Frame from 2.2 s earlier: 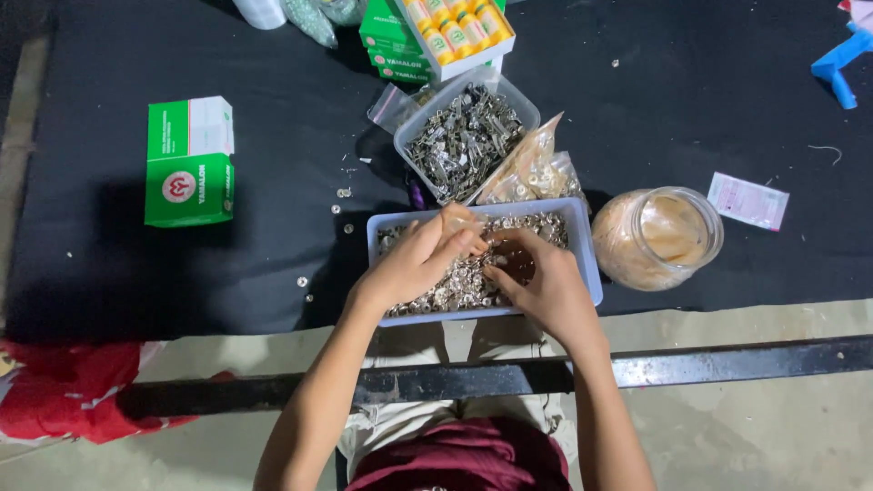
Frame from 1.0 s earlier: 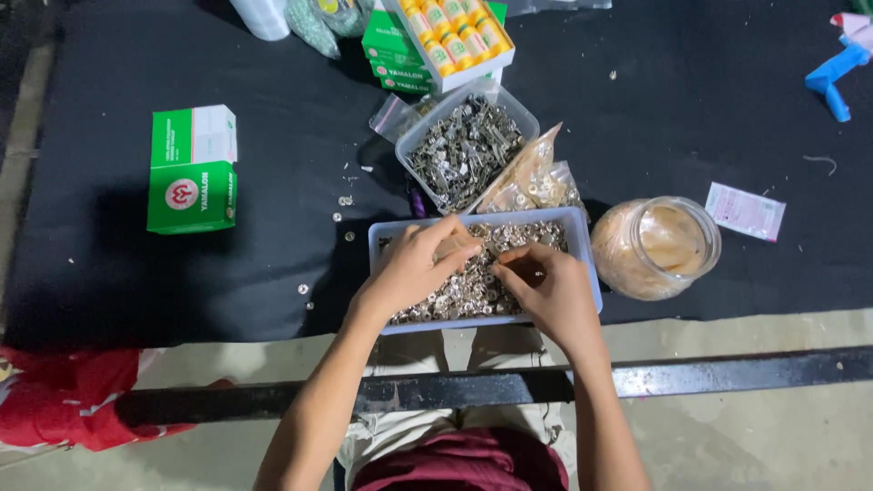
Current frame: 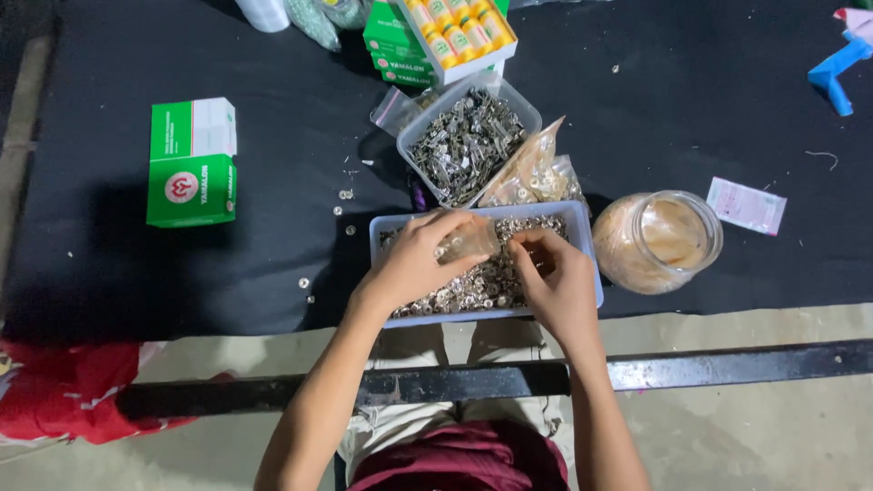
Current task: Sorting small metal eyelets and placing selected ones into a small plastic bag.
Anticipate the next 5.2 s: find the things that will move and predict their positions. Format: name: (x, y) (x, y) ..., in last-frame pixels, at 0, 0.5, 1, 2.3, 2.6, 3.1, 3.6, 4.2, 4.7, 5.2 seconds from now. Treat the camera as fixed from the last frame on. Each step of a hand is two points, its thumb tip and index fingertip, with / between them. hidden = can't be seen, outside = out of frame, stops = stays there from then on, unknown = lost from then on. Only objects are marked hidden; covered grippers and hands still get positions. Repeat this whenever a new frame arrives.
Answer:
small clear plastic zip bag: (468, 241) (471, 255) (463, 238) (456, 236) (455, 235) (454, 232) stops
left hand: (484, 265)/(483, 225) (494, 282)/(492, 238) (482, 260)/(479, 220) (482, 253)/(477, 214) (479, 253)/(479, 212) (472, 246)/(479, 226) (471, 239)/(477, 213) (462, 221)/(471, 220) (476, 241)/(473, 221) (467, 232)/(478, 223)
right hand: (513, 250)/(509, 245) (503, 259)/(499, 252) (515, 251)/(511, 238) (514, 262)/(513, 245) (514, 261)/(513, 244) (494, 269)/(494, 249) (476, 278)/(491, 239) (473, 263)/(495, 232) (474, 256)/(486, 228) (492, 244)/(485, 228)

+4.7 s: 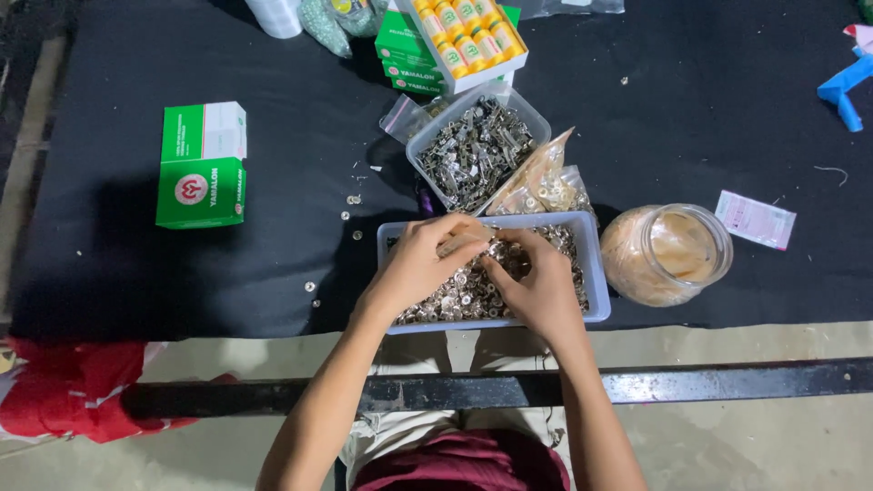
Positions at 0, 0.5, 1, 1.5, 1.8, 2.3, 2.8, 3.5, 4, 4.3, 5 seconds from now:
left hand: (485, 247)/(483, 227) (476, 237)/(487, 229) (472, 232)/(481, 230) (483, 262)/(486, 239) (480, 257)/(485, 240) stops
right hand: (483, 261)/(494, 233) (500, 250)/(494, 234) (481, 266)/(487, 234) (488, 264)/(490, 239) (500, 267)/(488, 239) (493, 267)/(490, 236) (499, 260)/(496, 238) (503, 261)/(495, 243) (526, 253)/(516, 229) (514, 254)/(507, 230) (494, 260)/(494, 245)

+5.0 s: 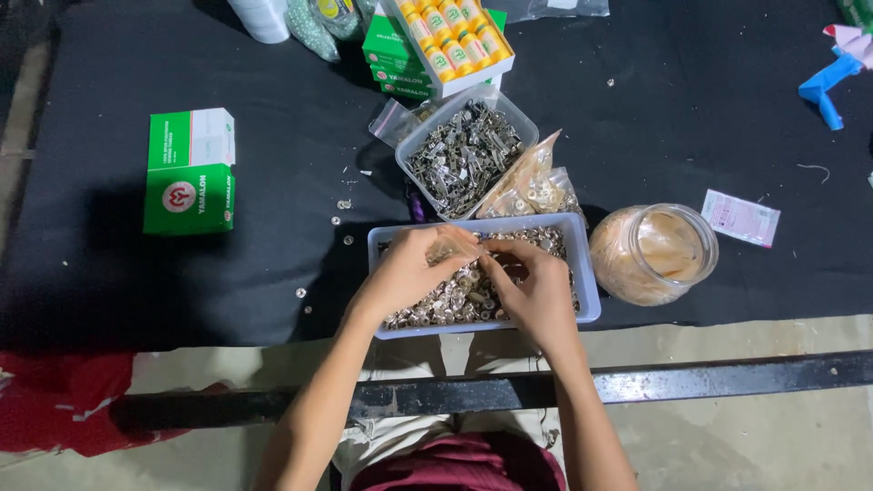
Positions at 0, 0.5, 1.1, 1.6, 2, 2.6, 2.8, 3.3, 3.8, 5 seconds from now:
small clear plastic zip bag: (453, 245) (454, 247) (452, 248) (440, 231) (446, 237) (440, 227) (442, 227) (445, 231) (440, 232) (408, 240)
left hand: (469, 257)/(478, 245) (465, 258)/(480, 242) (464, 260)/(478, 244) (458, 239)/(467, 230) (463, 244)/(464, 243) (456, 245)/(456, 236) (450, 236)/(454, 224) (451, 221)/(463, 223) (454, 230)/(464, 218) (407, 227)/(428, 216)
right hand: (483, 263)/(483, 248) (500, 255)/(485, 240) (493, 263)/(487, 245) (450, 306)/(466, 237) (471, 273)/(466, 255) (454, 291)/(463, 248) (454, 282)/(458, 248) (451, 275)/(461, 249) (452, 269)/(462, 250) (435, 307)/(423, 288)

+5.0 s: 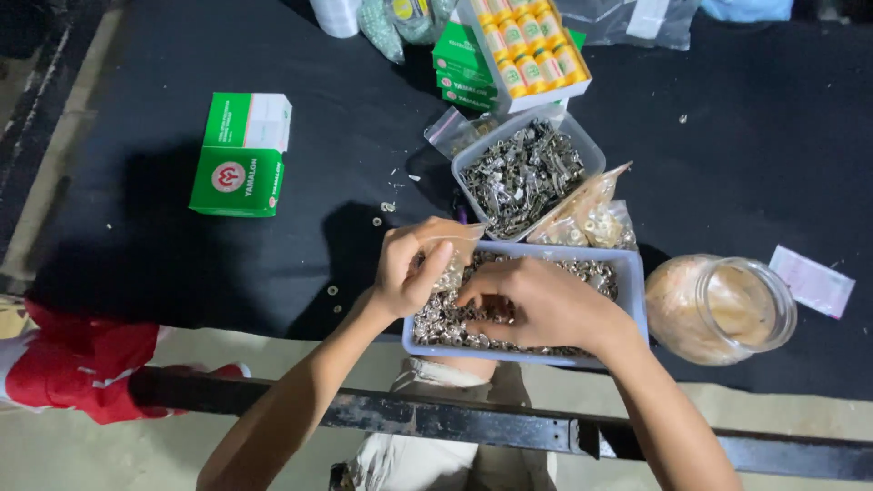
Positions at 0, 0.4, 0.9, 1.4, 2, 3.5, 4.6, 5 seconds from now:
small clear plastic zip bag: (449, 254) (424, 253) (418, 241) (431, 253) (438, 264) (445, 270) (443, 263) (453, 274)
left hand: (449, 240)/(472, 231) (428, 250)/(453, 234) (403, 224)/(449, 234) (420, 236)/(459, 249) (446, 254)/(463, 258) (466, 281)/(474, 256) (472, 269)/(479, 250) (484, 294)/(486, 260)
right hand: (468, 326)/(456, 303) (476, 298)/(478, 287) (428, 327)/(414, 321) (501, 312)/(500, 296) (508, 275)/(495, 258) (480, 282)/(475, 272) (487, 270)/(481, 263) (484, 274)/(479, 270)

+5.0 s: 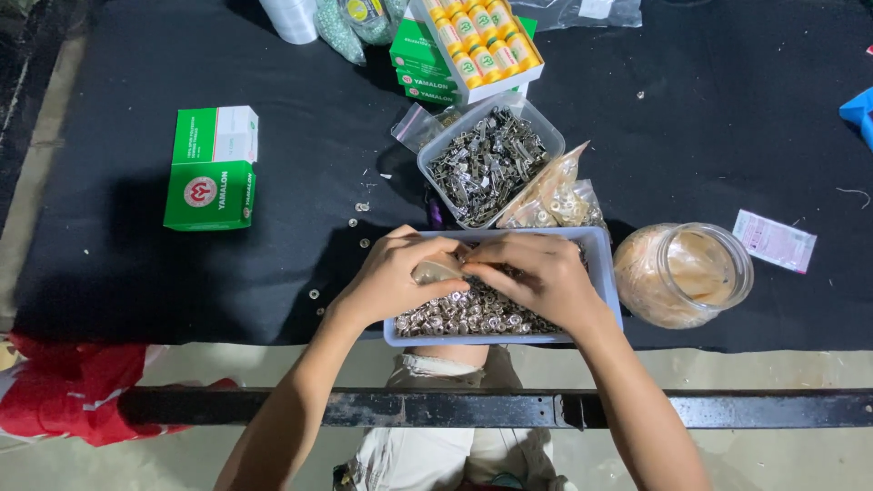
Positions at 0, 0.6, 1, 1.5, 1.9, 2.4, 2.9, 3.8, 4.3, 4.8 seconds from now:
small clear plastic zip bag: (436, 269) (436, 268) (436, 256) (432, 248) (440, 261) (419, 255) (417, 252) (417, 266) (412, 265) (435, 276)
left hand: (467, 287)/(468, 254) (461, 285)/(464, 255) (450, 263)/(450, 254) (452, 261)/(447, 241) (461, 280)/(463, 232) (444, 254)/(443, 267) (422, 272)/(430, 238) (458, 278)/(452, 262) (458, 283)/(448, 255) (471, 299)/(453, 270)
right hand: (465, 266)/(460, 263) (456, 280)/(463, 278) (478, 258)/(481, 254) (477, 281)/(473, 268) (475, 281)/(472, 260) (478, 290)/(478, 273) (470, 300)/(479, 295) (463, 282)/(460, 280) (463, 281)/(461, 288) (467, 279)/(465, 287)

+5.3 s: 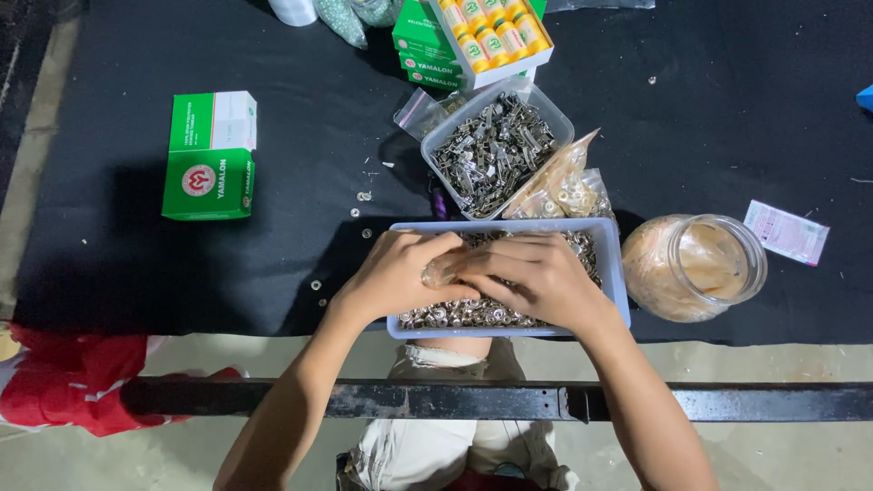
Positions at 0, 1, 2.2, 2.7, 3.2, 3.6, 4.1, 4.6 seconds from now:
small clear plastic zip bag: (443, 269) (446, 241) (442, 242) (452, 241) (485, 247) (472, 230) (478, 229) (478, 233)
left hand: (477, 297)/(461, 256) (449, 257)/(457, 236) (451, 256)/(449, 230) (471, 262)/(452, 232) (506, 269)/(482, 264) (491, 255)/(470, 223) (493, 246)/(469, 237) (493, 249)/(473, 224)
right hand: (465, 272)/(457, 279) (494, 300)/(486, 281) (496, 259)/(484, 252) (507, 284)/(501, 275) (555, 289)/(551, 274) (500, 274)/(494, 266) (521, 308)/(516, 288) (499, 273)/(486, 274)

